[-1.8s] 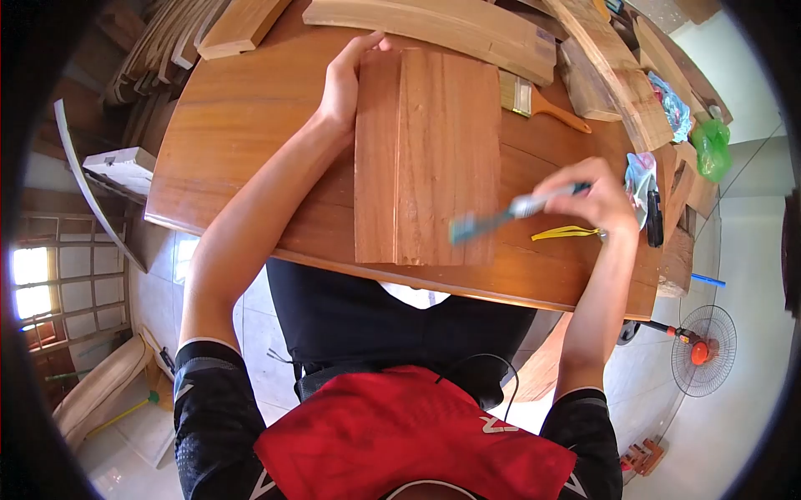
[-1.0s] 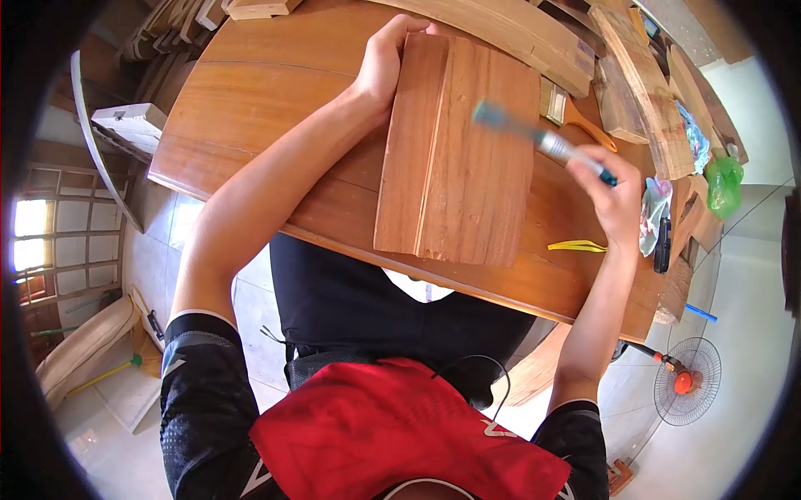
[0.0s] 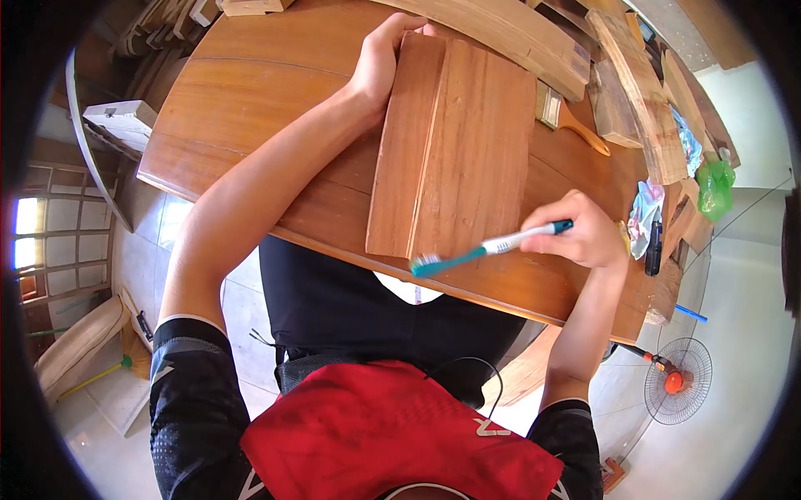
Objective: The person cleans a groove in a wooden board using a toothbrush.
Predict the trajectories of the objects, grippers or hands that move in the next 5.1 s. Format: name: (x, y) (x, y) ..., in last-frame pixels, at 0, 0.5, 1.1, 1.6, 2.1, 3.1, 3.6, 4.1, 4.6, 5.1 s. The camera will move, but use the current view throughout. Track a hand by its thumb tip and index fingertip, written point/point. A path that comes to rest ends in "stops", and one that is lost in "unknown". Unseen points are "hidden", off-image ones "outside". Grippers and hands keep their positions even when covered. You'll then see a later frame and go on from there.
teal and white toothbrush: (493, 246) (499, 242) (498, 256) (504, 203) (526, 160) (545, 117) (552, 129) (536, 136) (534, 138) (530, 141)
grooved reddish wooden board: (453, 147) (453, 147) (453, 150) (453, 149) (453, 151) (459, 171) (461, 182) (453, 184) (455, 185) (449, 189)
left hand: (418, 15)/(435, 41) (417, 12)/(426, 45) (415, 11)/(420, 41) (416, 11)/(424, 42) (411, 11)/(424, 41) (426, 30)/(432, 51) (408, 201)/(417, 179) (394, 263)/(418, 232) stops
right hand: (527, 250)/(525, 241) (532, 245)/(530, 239) (533, 247)/(537, 244) (536, 216)/(538, 216) (545, 189)/(546, 192) (557, 153)/(554, 125) (590, 160)/(577, 135) (585, 152)/(561, 137) (584, 154)/(560, 138) (579, 157)/(555, 141)

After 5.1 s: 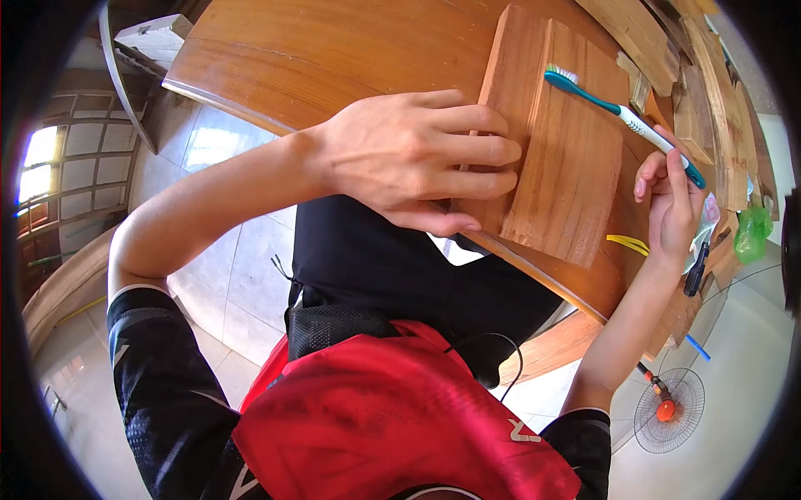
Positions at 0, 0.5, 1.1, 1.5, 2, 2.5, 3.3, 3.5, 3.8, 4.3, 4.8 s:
teal and white toothbrush: (628, 117) (628, 118) (628, 117) (630, 117) (631, 117) (632, 116) (632, 117) (631, 117) (631, 118) (643, 159) (592, 116)
grooved reddish wooden board: (551, 137) (547, 137) (543, 138) (541, 138) (537, 137) (528, 138) (527, 136) (529, 131) (528, 131) (529, 134) (522, 137)
left hand: (470, 211)/(506, 175) (472, 207)/(510, 162) (464, 211)/(504, 167) (472, 211)/(501, 168) (470, 190)/(499, 163) (451, 198)/(487, 179) (452, 192)/(486, 173) (454, 194)/(488, 175) (434, 228)/(463, 201) (432, 232)/(466, 199) (462, 124)/(486, 90)
right hand: (676, 151)/(652, 126) (676, 151)/(654, 125) (675, 152)/(653, 125) (676, 151)/(652, 125) (675, 150)/(652, 124) (675, 149)/(650, 125) (674, 150)/(648, 127) (674, 150)/(648, 128) (674, 149)/(649, 129) (695, 183)/(677, 156) (625, 49)/(622, 67)

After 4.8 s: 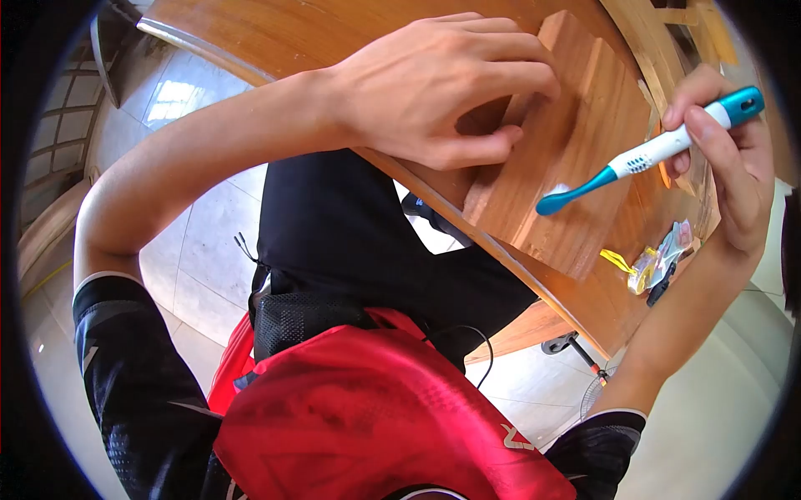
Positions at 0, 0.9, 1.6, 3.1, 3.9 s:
teal and white toothbrush: (645, 157) (647, 100) (605, 303) (561, 310) (643, 307)
grooved reddish wooden board: (561, 150) (559, 144) (582, 145) (598, 210) (605, 205)
left hand: (514, 125)/(548, 96) (503, 124)/(540, 93) (504, 233)/(559, 146) (555, 245)/(598, 239) (550, 246)/(590, 243)
right hand: (700, 117)/(685, 125) (692, 65)/(675, 70) (612, 359)/(639, 357) (553, 348)/(562, 323) (648, 362)/(646, 330)

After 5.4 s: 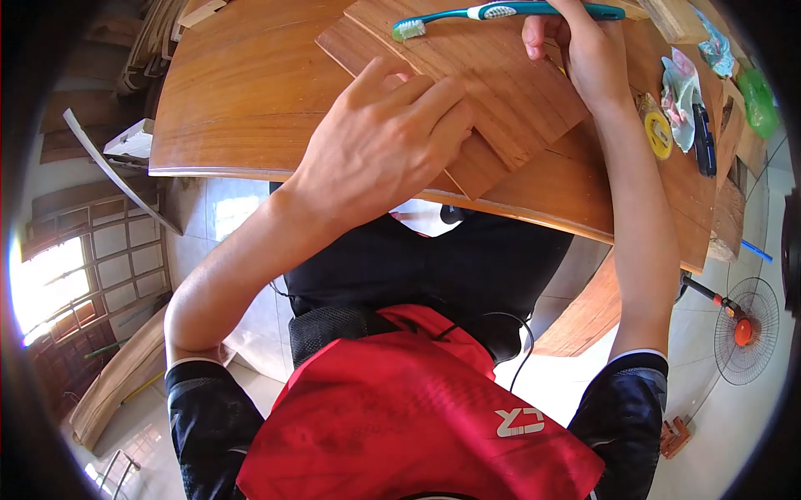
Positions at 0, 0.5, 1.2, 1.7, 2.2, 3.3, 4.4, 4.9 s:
teal and white toothbrush: (501, 11) (498, 11) (498, 13) (497, 13) (497, 13) (489, 2) outside outside
grooved reddish wooden board: (457, 85) (451, 85) (446, 76) (439, 75) (440, 75) (398, 60) (408, 81) (406, 80)
left hand: (445, 127)/(444, 121) (439, 154)/(457, 130) (446, 184)/(480, 154) (448, 173)/(447, 124) (453, 206)/(463, 138) (323, 89)/(322, 73) outside outside
right hand: outside outside/(522, 1) outside/(517, 1) outside/(516, 1) outside/(518, 2) (519, 30)/(499, 20) (494, 9)/(484, 0) (528, 7)/outside

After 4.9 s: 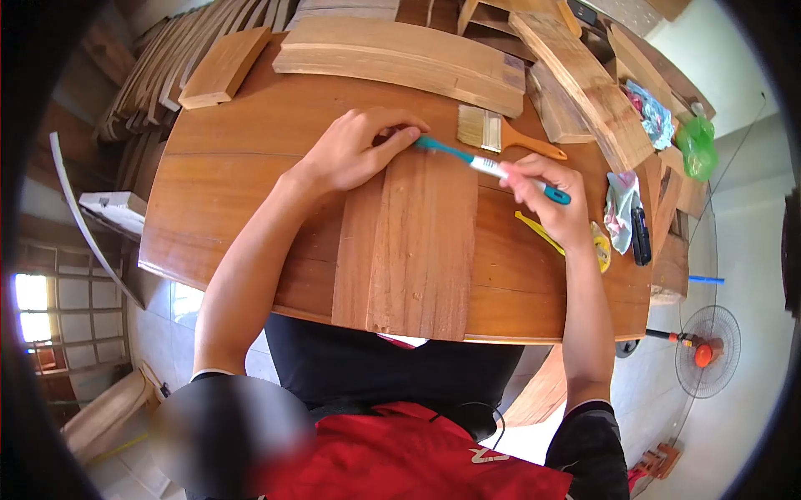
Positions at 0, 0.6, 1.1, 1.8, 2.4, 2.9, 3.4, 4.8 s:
teal and white toothbrush: (491, 167) (473, 208) (479, 201) (508, 152) (493, 166) (514, 156) (521, 158) (463, 201)
grooved reddish wooden board: (408, 237) (406, 233) (416, 231) (422, 226) (419, 227) (422, 226) (420, 230) (414, 218)
left hand: (412, 130)/(418, 124) (343, 137)/(357, 131) (365, 184)/(378, 126) (399, 108)/(399, 133) (399, 110)/(400, 131) (406, 114)/(406, 134) (401, 106)/(404, 130) (366, 88)/(383, 115)
right hand: (513, 184)/(502, 173) (505, 214)/(486, 207) (511, 204)/(481, 197) (534, 166)/(517, 154) (524, 180)/(504, 169) (533, 170)/(520, 152) (551, 179)/(531, 159) (507, 208)/(485, 188)

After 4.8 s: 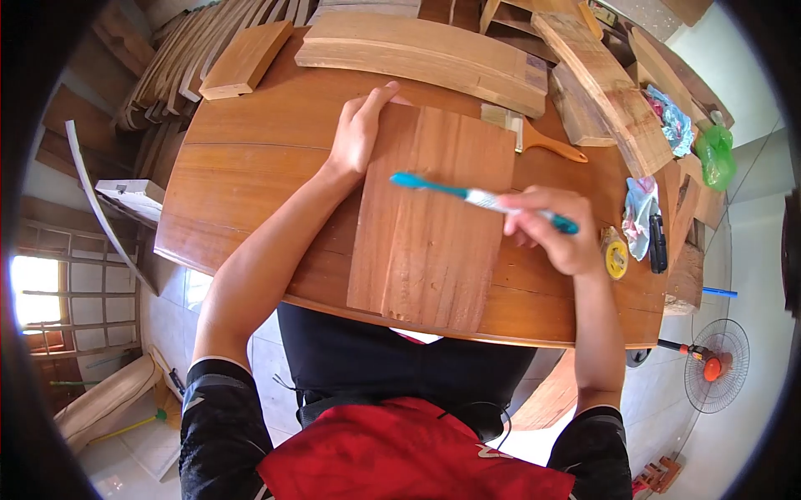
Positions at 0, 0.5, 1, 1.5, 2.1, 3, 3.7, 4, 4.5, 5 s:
teal and white toothbrush: (483, 199) (488, 216) (534, 155) (505, 234) (514, 186) (472, 291) (506, 261) (503, 273) (521, 269) (546, 240)
left hand: (389, 83)/(405, 111) (390, 84)/(409, 113) (385, 85)/(406, 112) (386, 85)/(405, 110) (389, 84)/(406, 112) (390, 83)/(407, 108) (384, 79)/(404, 98) (384, 79)/(403, 99) (382, 80)/(400, 97) (383, 83)/(393, 99)
right hand: (527, 208)/(505, 187) (533, 229)/(506, 213) (567, 181)/(545, 158) (546, 234)/(527, 227) (547, 210)/(535, 194) (515, 268)/(496, 262) (541, 234)/(539, 230) (528, 243)/(528, 236) (547, 248)/(550, 240) (572, 226)/(576, 221)

